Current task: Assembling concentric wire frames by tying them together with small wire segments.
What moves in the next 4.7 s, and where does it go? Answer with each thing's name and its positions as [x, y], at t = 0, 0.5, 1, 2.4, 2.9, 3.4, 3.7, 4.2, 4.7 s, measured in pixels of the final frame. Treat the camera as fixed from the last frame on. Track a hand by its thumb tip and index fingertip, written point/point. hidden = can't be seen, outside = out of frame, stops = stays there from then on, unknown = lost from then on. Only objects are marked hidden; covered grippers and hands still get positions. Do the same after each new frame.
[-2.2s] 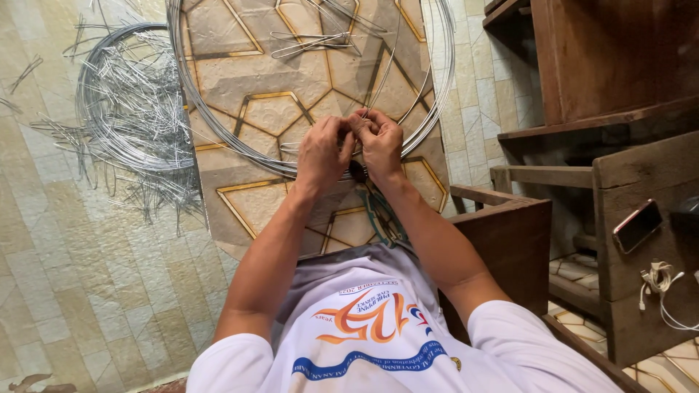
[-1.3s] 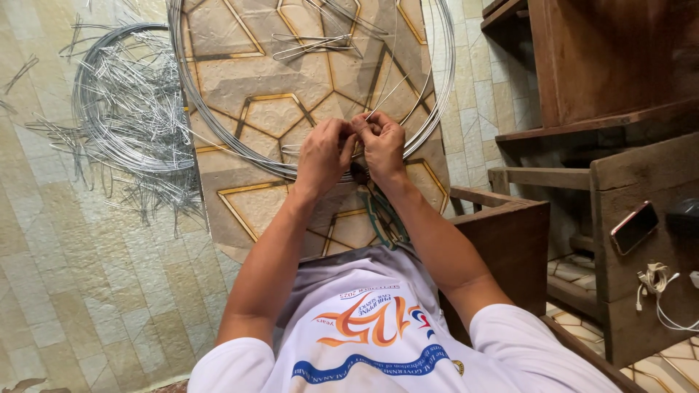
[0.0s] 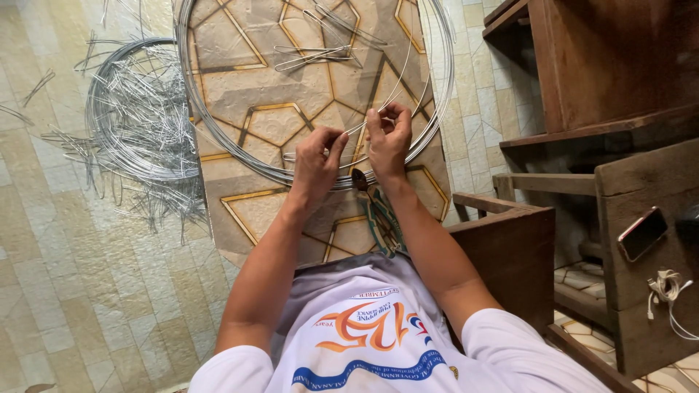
large silver wire coil: [315, 73] [314, 72] [312, 73] [313, 69] [314, 70] [314, 70] [313, 69] [316, 69] [328, 66]
left hand: [347, 133]/[347, 138] [344, 132]/[345, 137] [340, 134]/[340, 138] [298, 116]/[308, 117] [294, 116]/[302, 116] [287, 116]/[303, 121] [272, 113]/[292, 125] [307, 123]/[303, 104] [319, 143]/[316, 146]
right hand: [370, 110]/[384, 107] [374, 108]/[397, 97] [380, 105]/[392, 94] [347, 131]/[340, 131] [347, 136]/[336, 126] [340, 139]/[333, 148] [335, 152]/[326, 148] [353, 132]/[337, 129] [359, 138]/[351, 144]

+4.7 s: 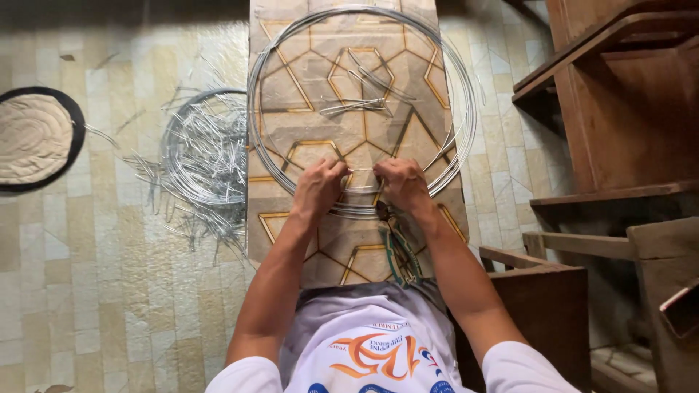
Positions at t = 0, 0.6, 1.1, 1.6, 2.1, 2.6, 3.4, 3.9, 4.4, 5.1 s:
large silver wire coil: [360, 111] [367, 113] [370, 112] [359, 108] [372, 106] [368, 122] [366, 126] [364, 131] stops
green-handled cutting pliers: [396, 242] [396, 242] [396, 242] [396, 242] [396, 242] [396, 242] [385, 242] [405, 222] [401, 216] [399, 213]
left hand: [346, 174]/[343, 177] [344, 175]/[342, 174] [367, 179]/[367, 177] [365, 173]/[363, 173] [343, 161]/[340, 161] [309, 150]/[312, 148] [352, 173]/[348, 173] [354, 180]/[351, 183] stops
right hand: [381, 172]/[374, 177] [379, 176]/[374, 178] [371, 173]/[377, 164] [459, 106]/[460, 111] [462, 140]/[466, 146] [443, 203]/[451, 222] [386, 260]/[386, 236] [400, 234]/[402, 228] [395, 230]/[398, 225] [391, 229]/[397, 226]

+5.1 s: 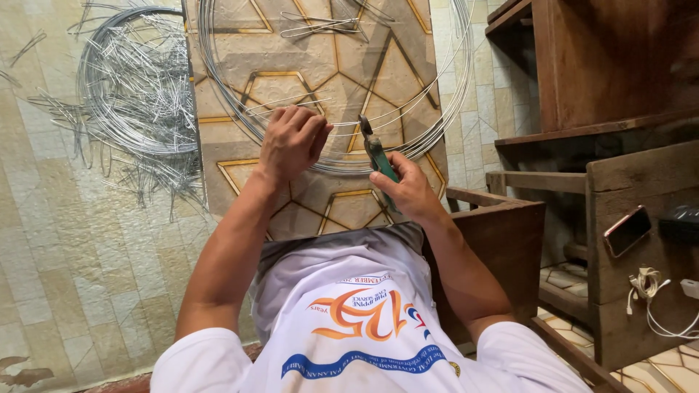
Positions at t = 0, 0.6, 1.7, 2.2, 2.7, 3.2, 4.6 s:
left hand: [328, 123]/[323, 126] [350, 134]/[347, 134] [350, 137]/[352, 134] [349, 137]/[350, 135] [349, 137]/[351, 134] [346, 135]/[349, 133] [343, 136]/[366, 130]
right hand: [371, 175]/[376, 171] [375, 179]/[377, 171] [364, 185]/[379, 167] [358, 187]/[375, 172] [361, 177]/[376, 174] stops

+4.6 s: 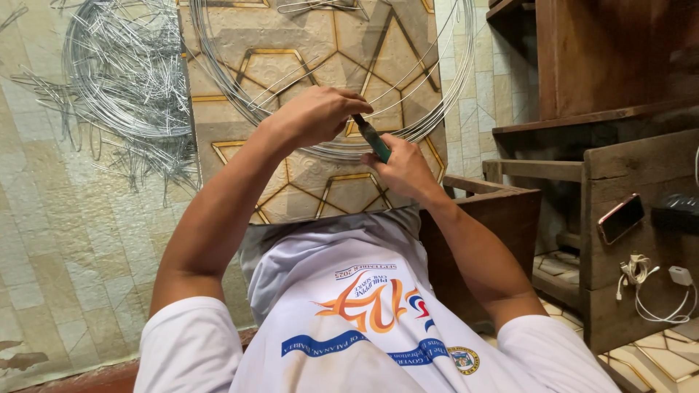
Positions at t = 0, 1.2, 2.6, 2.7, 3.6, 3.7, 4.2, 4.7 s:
large silver wire coil: [333, 50] [333, 47] [341, 33] [342, 33] [335, 38] stops
green-handled cutting pliers: [372, 139] [373, 165] [360, 186] stops
left hand: [343, 120]/[366, 114] [333, 127]/[356, 120] [374, 64]/[399, 34] [373, 65]/[382, 33] [302, 39]/[306, 31] [291, 43]/[292, 30] [267, 50]/[270, 32] [180, 19]/[169, 1]
right hand: [362, 159]/[374, 158] [377, 187]/[376, 159] [383, 113]/[375, 112] [379, 115]/[374, 113] [365, 122]/[364, 114] stops

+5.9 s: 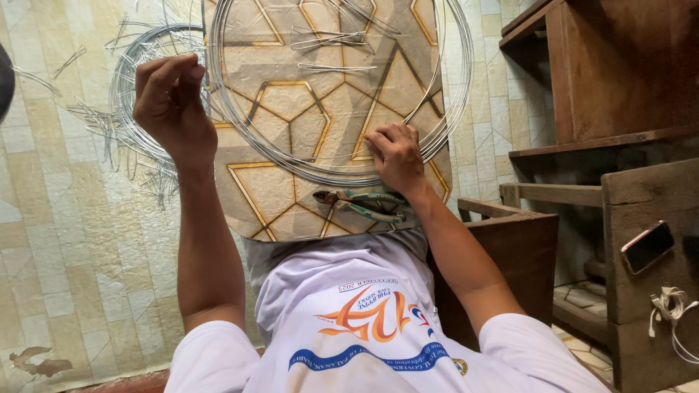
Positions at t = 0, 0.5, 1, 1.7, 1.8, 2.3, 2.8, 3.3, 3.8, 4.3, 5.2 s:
short wire segment: [202, 46] [244, 97] hidden hidden hidden hidden hidden hidden hidden [322, 122] [338, 117]
left hand: [198, 65]/[193, 57] [237, 79]/[236, 75] [266, 137]/[269, 135] [256, 145]/[261, 152] [254, 147]/[263, 152] [257, 168]/[245, 151] [313, 131]/[317, 116] [367, 144]/[369, 107] [297, 100]/[278, 74] [311, 111]/[313, 99] [321, 117]/[322, 105]
right hand: [368, 142]/[367, 138] [368, 143]/[367, 138] [368, 142]/[366, 139] [368, 142]/[366, 139] [368, 141]/[366, 138] [367, 142]/[366, 139] [369, 141]/[367, 136] [368, 138]/[369, 135] [382, 133]/[380, 133] [382, 131]/[382, 129] [352, 124]/[353, 121]

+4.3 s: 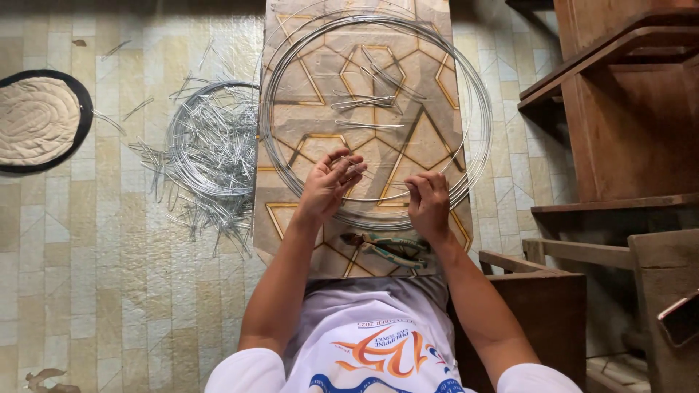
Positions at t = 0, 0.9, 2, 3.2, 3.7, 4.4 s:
short wire segment: [354, 171] [368, 168] stops
left hand: [345, 162]/[347, 152] [352, 167]/[354, 157] [360, 172]/[361, 164] [356, 170]/[358, 164] [350, 165]/[354, 161] [344, 163]/[347, 159]
right hand: [408, 182]/[407, 181] [381, 175]/[382, 172] [380, 174]/[381, 173] [378, 176]/[379, 173] [376, 180]/[390, 157] [382, 181]/[382, 167]

